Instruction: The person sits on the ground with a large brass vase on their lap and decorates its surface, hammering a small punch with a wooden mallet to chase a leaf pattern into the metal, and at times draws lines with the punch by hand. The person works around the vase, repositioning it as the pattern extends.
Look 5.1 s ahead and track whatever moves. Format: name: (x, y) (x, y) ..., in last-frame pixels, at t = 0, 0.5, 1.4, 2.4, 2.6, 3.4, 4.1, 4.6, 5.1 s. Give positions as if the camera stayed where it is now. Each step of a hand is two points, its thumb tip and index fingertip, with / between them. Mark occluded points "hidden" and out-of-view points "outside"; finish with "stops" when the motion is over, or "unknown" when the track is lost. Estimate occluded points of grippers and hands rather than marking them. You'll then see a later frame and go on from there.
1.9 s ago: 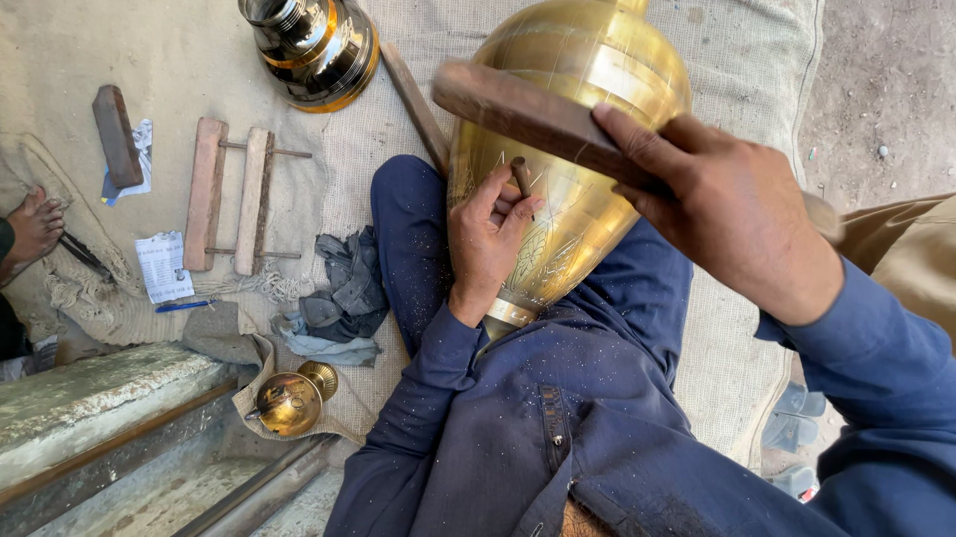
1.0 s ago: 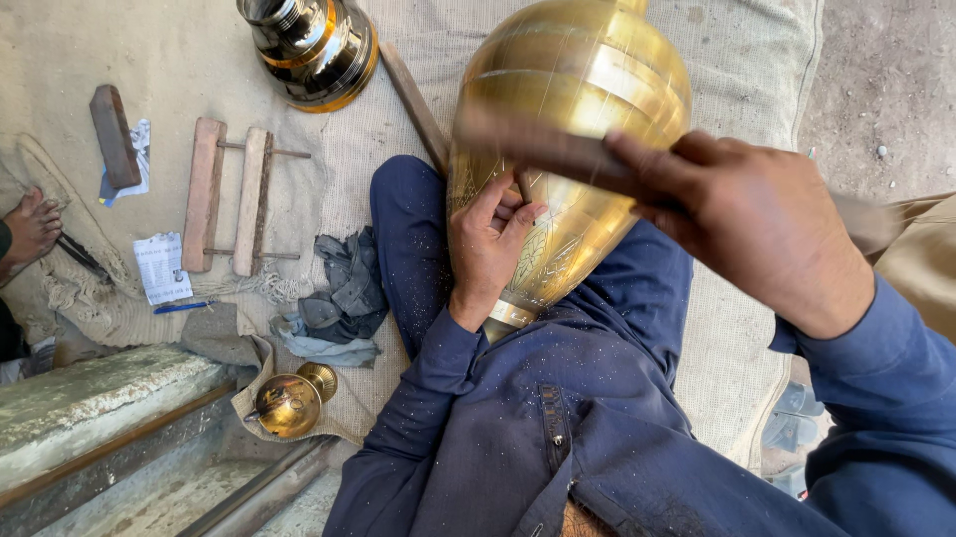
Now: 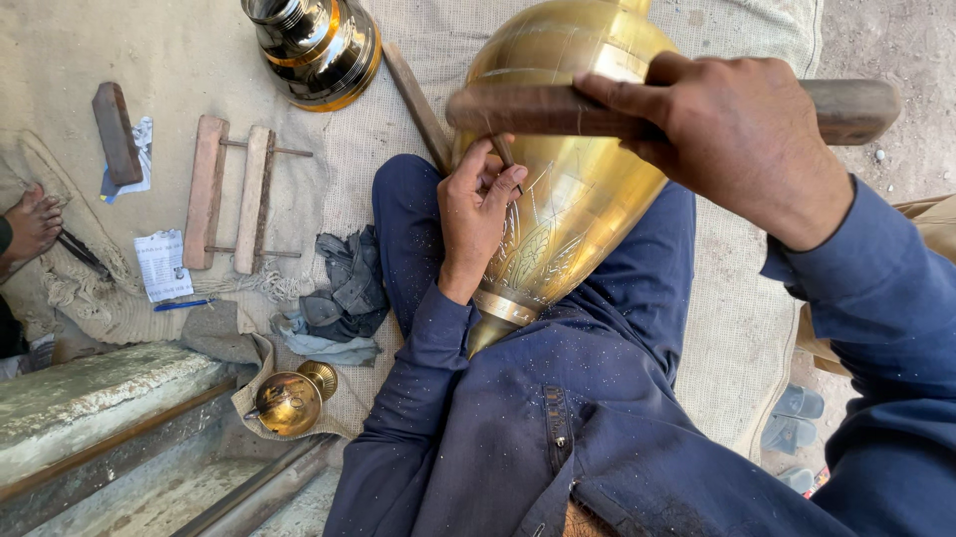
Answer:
wooden mallet stick: (672, 112) (644, 110) (617, 106) (673, 139) (679, 143) (678, 163) (698, 169) (677, 162) (657, 157)
small metal punch: (508, 163) (516, 157) (510, 161) (512, 172) (513, 173) (514, 181) (515, 186) stops
left hand: (522, 168)/(510, 140) (533, 167)/(518, 132) (527, 173)/(513, 144) (529, 181)/(516, 148) (529, 183)/(514, 148) (529, 188)/(514, 154) (528, 196)/(518, 168) (529, 199)/(517, 168) (529, 204)/(517, 175)
right hand: (625, 137)/(586, 60) (595, 136)/(565, 64) (603, 145)/(575, 67) (611, 162)/(589, 95) (616, 162)/(594, 102) (627, 189)/(603, 113) (640, 193)/(617, 120) (639, 204)/(623, 117) (649, 211)/(636, 129)

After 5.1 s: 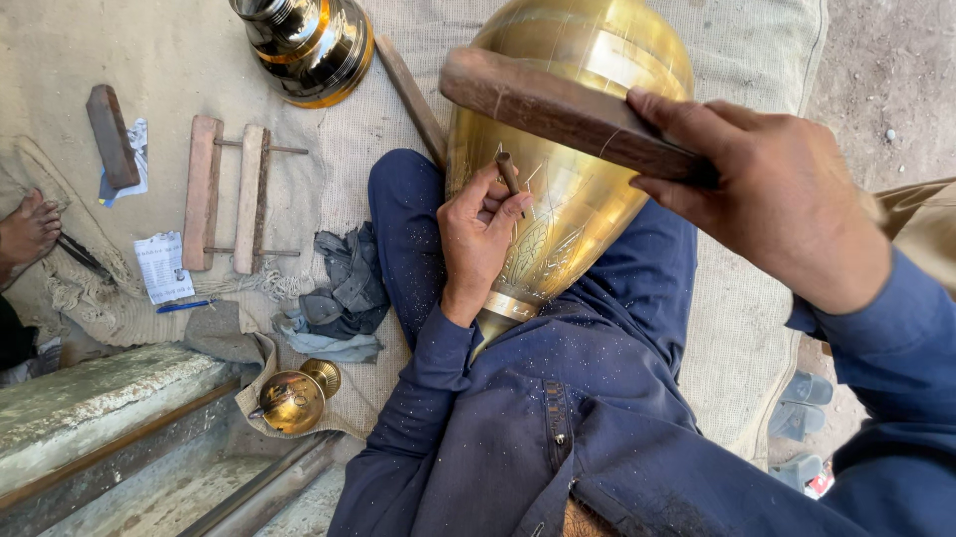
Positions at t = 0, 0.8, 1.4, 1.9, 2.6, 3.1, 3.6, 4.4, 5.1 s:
wooden mallet stick: (657, 145) (696, 161) (706, 186) (705, 184) (680, 57) (661, 41) (722, 59) (733, 75) (684, 74)
small metal punch: (512, 182) (514, 194) (514, 197) (498, 187) (527, 126) (530, 125) (528, 129) (529, 136) (528, 141)
left hand: (528, 196)/(516, 167) (527, 201)/(515, 172) (527, 204)/(515, 182) (515, 192)/(504, 178) (541, 140)/(528, 95) (545, 140)/(529, 94) (542, 144)/(527, 98) (543, 150)/(526, 106) (544, 157)/(531, 115)
right hand: (650, 201)/(635, 116) (651, 203)/(641, 126) (656, 216)/(642, 136) (668, 224)/(664, 136) (661, 114)/(673, 54) (661, 84)/(667, 47) (670, 90)/(677, 45) (678, 98)/(687, 58) (663, 109)/(676, 69)

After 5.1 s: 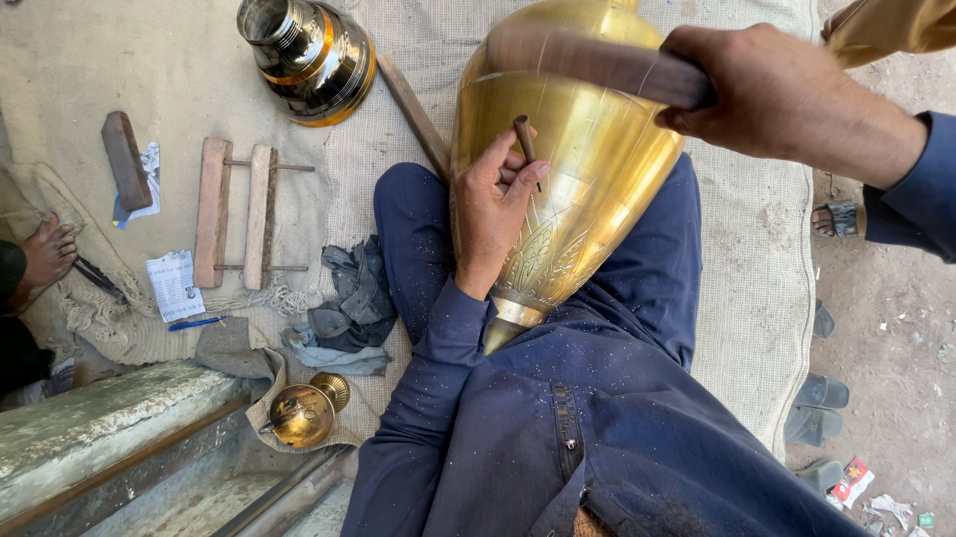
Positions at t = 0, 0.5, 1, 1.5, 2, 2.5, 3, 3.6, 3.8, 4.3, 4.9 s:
wooden mallet stick: (680, 81) (676, 87) (730, 105) (703, 107) (682, 101) (722, 120) (702, 117) (724, 121) (721, 128) (691, 130) (669, 263)
small metal punch: (529, 151) (531, 154) (532, 163) (532, 167) (533, 172) (533, 179) (532, 180) (536, 183) (536, 187) (534, 190) (450, 168)
left hand: (545, 166)/(531, 125) (547, 170)/(532, 132) (547, 174)/(531, 133) (547, 182)/(530, 141) (547, 187)/(532, 151) (546, 191)/(532, 154) (547, 194)/(533, 160) (549, 197)/(531, 163) (547, 201)/(531, 168) (548, 204)/(533, 168) (469, 177)/(456, 151)
right hand: (661, 115)/(671, 76) (672, 128)/(680, 79) (680, 129)/(691, 84) (663, 136)/(675, 92) (681, 135)/(690, 90) (679, 140)/(687, 98) (666, 144)/(679, 106) (676, 145)/(682, 101) (678, 150)/(686, 103) (662, 168)/(681, 108) (629, 295)/(664, 254)

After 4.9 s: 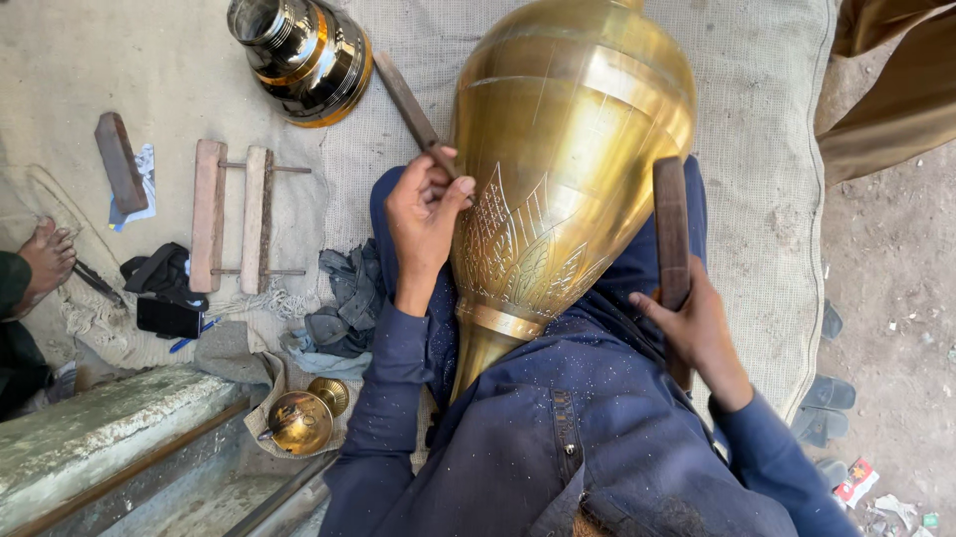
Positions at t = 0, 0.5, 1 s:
wooden mallet stick: (674, 265) (670, 261) (717, 243)
small metal punch: (450, 170) (579, 184) (588, 190)
left hand: (469, 179)/(455, 152) (572, 204)/(603, 156) (580, 206)/(612, 162)
right hand: (632, 298)/(669, 256) (643, 299)/(698, 229) (670, 291)/(722, 229)

